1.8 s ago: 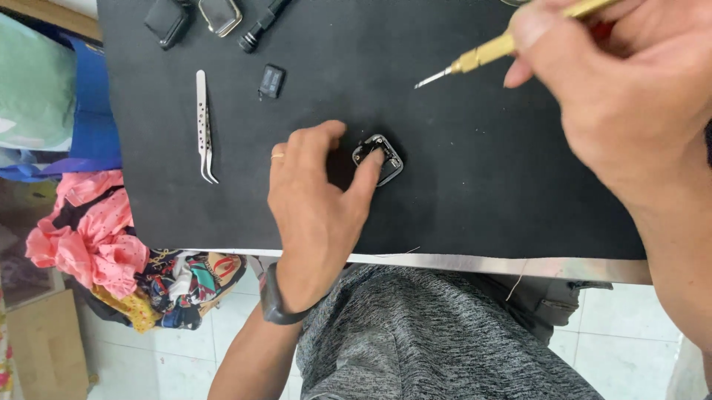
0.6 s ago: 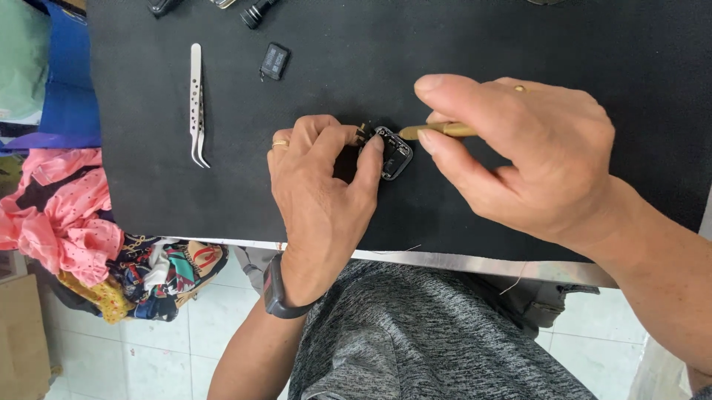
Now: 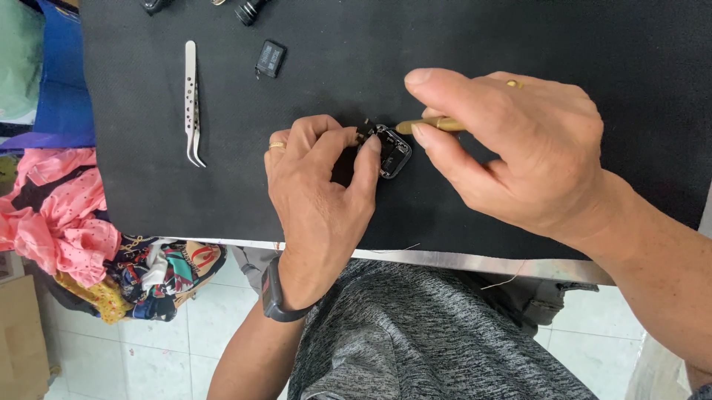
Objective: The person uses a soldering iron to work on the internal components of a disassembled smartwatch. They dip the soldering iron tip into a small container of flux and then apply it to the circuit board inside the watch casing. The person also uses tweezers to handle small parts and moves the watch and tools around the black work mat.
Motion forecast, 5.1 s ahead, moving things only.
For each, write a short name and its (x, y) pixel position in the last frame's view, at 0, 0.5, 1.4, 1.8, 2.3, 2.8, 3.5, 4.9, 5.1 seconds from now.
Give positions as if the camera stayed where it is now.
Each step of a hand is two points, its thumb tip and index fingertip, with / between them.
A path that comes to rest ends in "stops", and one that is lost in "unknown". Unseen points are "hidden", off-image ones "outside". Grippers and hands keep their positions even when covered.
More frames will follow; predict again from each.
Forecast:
gold precision screwdriver: (443, 124) (439, 124) (421, 128) (409, 124) (388, 118) (387, 114) (385, 109) (376, 112) (377, 111)
left hand: (371, 139)/(362, 142) (370, 139)/(362, 142) (377, 142)/(365, 143) (358, 137)/(359, 159) (356, 136)/(358, 154) (357, 135)/(360, 150) (358, 135)/(358, 148) stops
right hand: (421, 101)/(426, 84) (417, 103)/(420, 85) (407, 108)/(406, 93) (395, 105)/(382, 84) (371, 109)/(347, 81) (369, 101)/(349, 78) (373, 101)/(331, 63) (356, 99)/(323, 78) (354, 92)/(327, 71)

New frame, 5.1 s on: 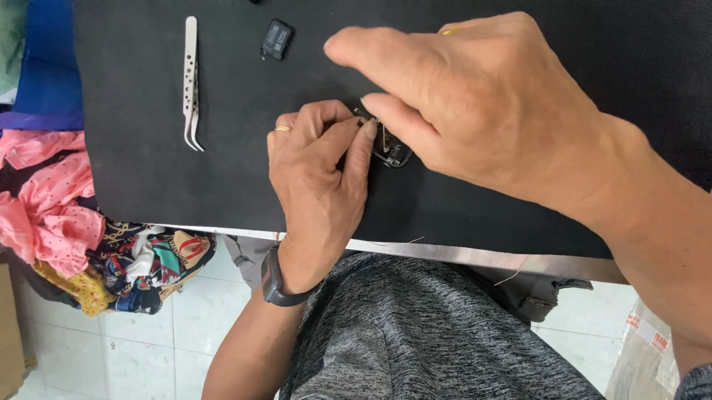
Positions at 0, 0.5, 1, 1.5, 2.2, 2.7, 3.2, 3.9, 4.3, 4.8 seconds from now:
gold precision screwdriver: (395, 96) (398, 94) (421, 95) (451, 113) (448, 118) (436, 127) (441, 125) (437, 130) (428, 130) (392, 133)
left hand: (368, 121)/(365, 137) (368, 121)/(367, 137) (370, 124)/(370, 131) (376, 165)/(362, 109) (394, 176)/(372, 122) (392, 176)/(372, 124) (389, 177)/(372, 124) (392, 175)/(375, 123) stops
right hand: (372, 76)/(348, 51) (382, 87)/(351, 45) (401, 76)/(381, 49) (407, 110)/(411, 69) (403, 108)/(416, 77) (395, 111)/(406, 90) (397, 111)/(411, 90) (399, 113)/(412, 97) (395, 114)/(404, 101) (392, 123)/(398, 113)

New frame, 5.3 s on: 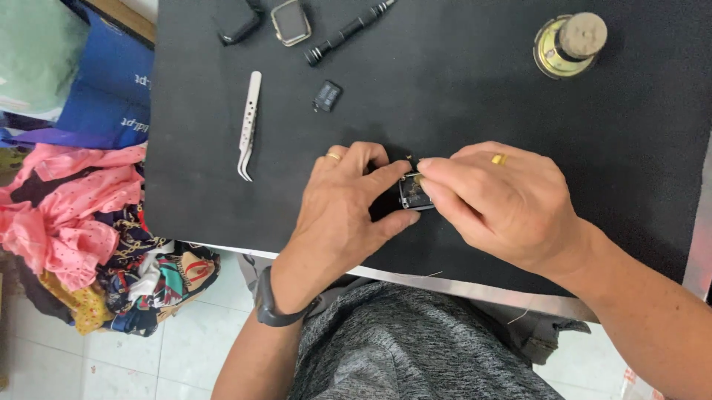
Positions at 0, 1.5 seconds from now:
curved silver tweezers: (249, 126) (355, 166)
left hand: (414, 216)/(408, 164) (376, 168)/(373, 177)

